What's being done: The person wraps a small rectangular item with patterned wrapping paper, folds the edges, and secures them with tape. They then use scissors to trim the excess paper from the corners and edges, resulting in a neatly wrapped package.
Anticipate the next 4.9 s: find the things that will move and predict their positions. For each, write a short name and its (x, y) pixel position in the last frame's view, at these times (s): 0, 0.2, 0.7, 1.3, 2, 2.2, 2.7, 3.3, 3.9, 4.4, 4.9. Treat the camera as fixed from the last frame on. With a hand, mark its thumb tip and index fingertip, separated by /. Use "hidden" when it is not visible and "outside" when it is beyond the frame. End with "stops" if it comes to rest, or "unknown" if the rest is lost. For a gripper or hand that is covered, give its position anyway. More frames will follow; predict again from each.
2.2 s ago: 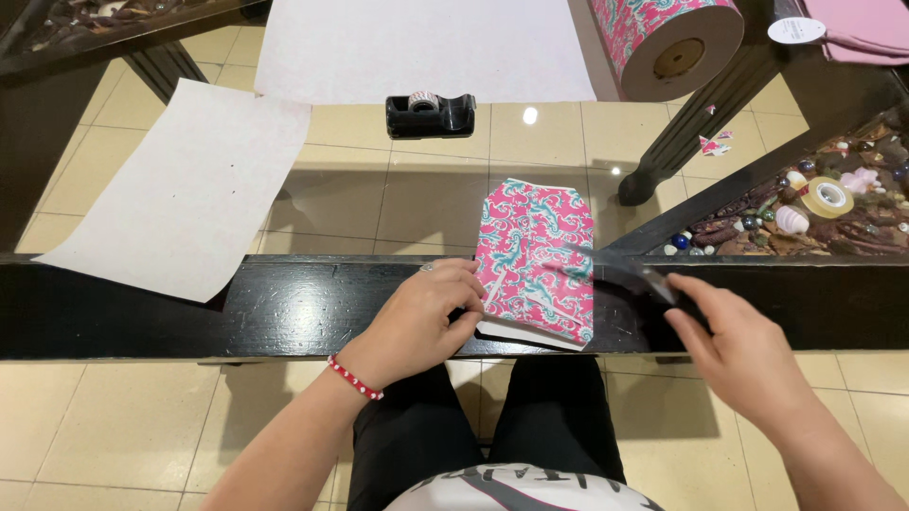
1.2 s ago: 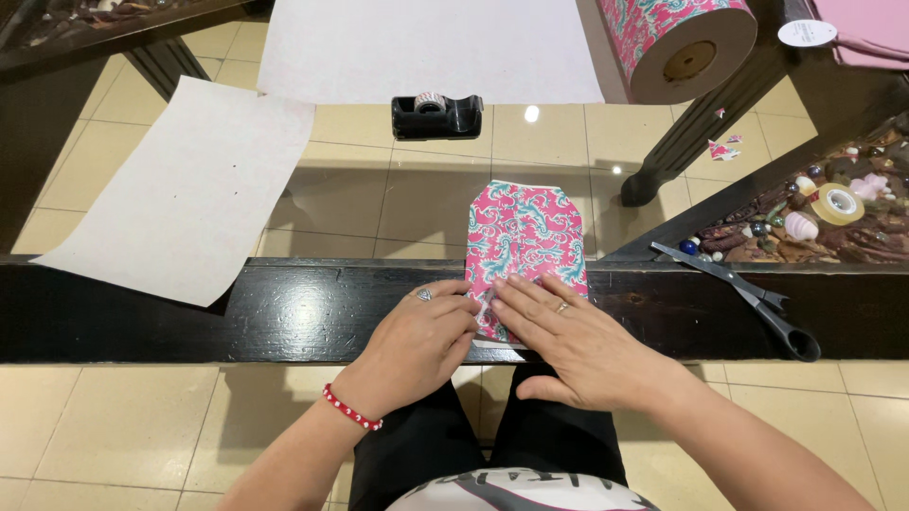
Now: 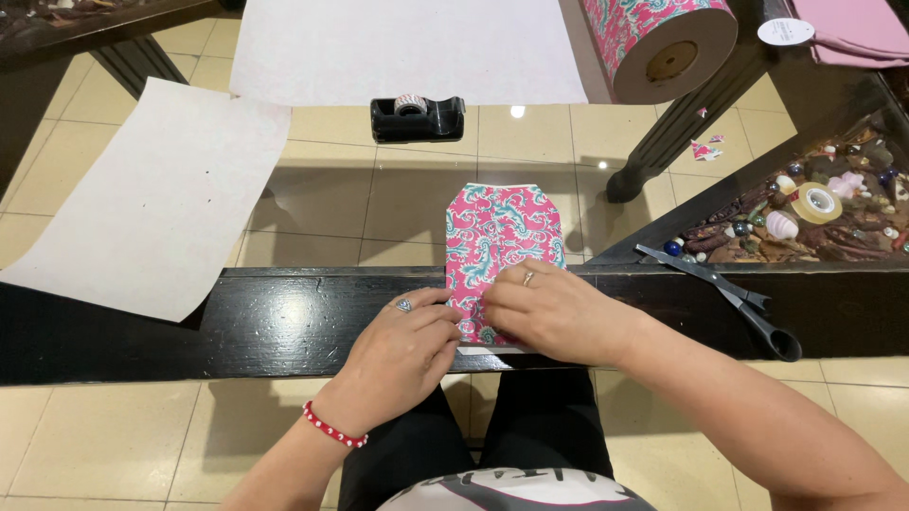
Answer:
pink and teal patterned wrapped package: (506, 265) (507, 265) (512, 268) (475, 264) (475, 263) (482, 257) (483, 278) (480, 278) (480, 276) (473, 276) (471, 274)
thin strip of wrapping paper: (527, 280) (527, 269) (581, 267) (567, 226) (697, 142) (691, 150) stops
left hand: (454, 336)/(458, 340) (453, 336)/(458, 340) (458, 338)/(459, 342) (420, 335)/(424, 336) (423, 333)/(427, 331) (439, 342)/(441, 320) (455, 368)/(462, 350) (457, 361)/(449, 320) (444, 355)/(440, 322) (434, 361)/(434, 333) (438, 350)/(431, 358)
right hand: (496, 324)/(492, 317) (549, 260)/(542, 257) (600, 374)/(585, 312) (551, 328)/(554, 246) (690, 159)/(702, 126) (657, 233)/(657, 188) (513, 385)/(510, 349) (534, 369)/(539, 335) (531, 357)/(528, 351) (533, 356)/(530, 349) (533, 349)/(531, 345)

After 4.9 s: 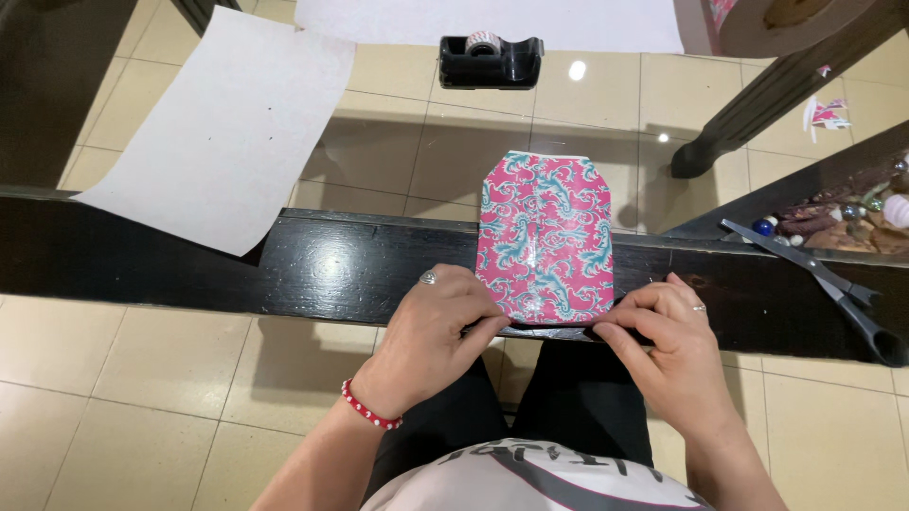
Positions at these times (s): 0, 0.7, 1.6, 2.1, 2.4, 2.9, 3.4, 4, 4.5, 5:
left hand: (506, 318)/(497, 325) (505, 302)/(483, 318) (501, 310)/(502, 289) (492, 305)/(522, 296) (537, 328)/(557, 319) (525, 329)/(556, 319) (531, 331)/(563, 317) (531, 359)/(546, 322) (521, 356)/(538, 325) (515, 347)/(555, 324)
right hand: (603, 328)/(600, 323) (601, 323)/(613, 329) (597, 327)/(610, 330) (597, 326)/(611, 329) (599, 324)/(613, 328) (589, 369)/(562, 343) (580, 360)/(566, 341) (547, 358)/(552, 330) (561, 354)/(573, 328) (596, 352)/(614, 331)

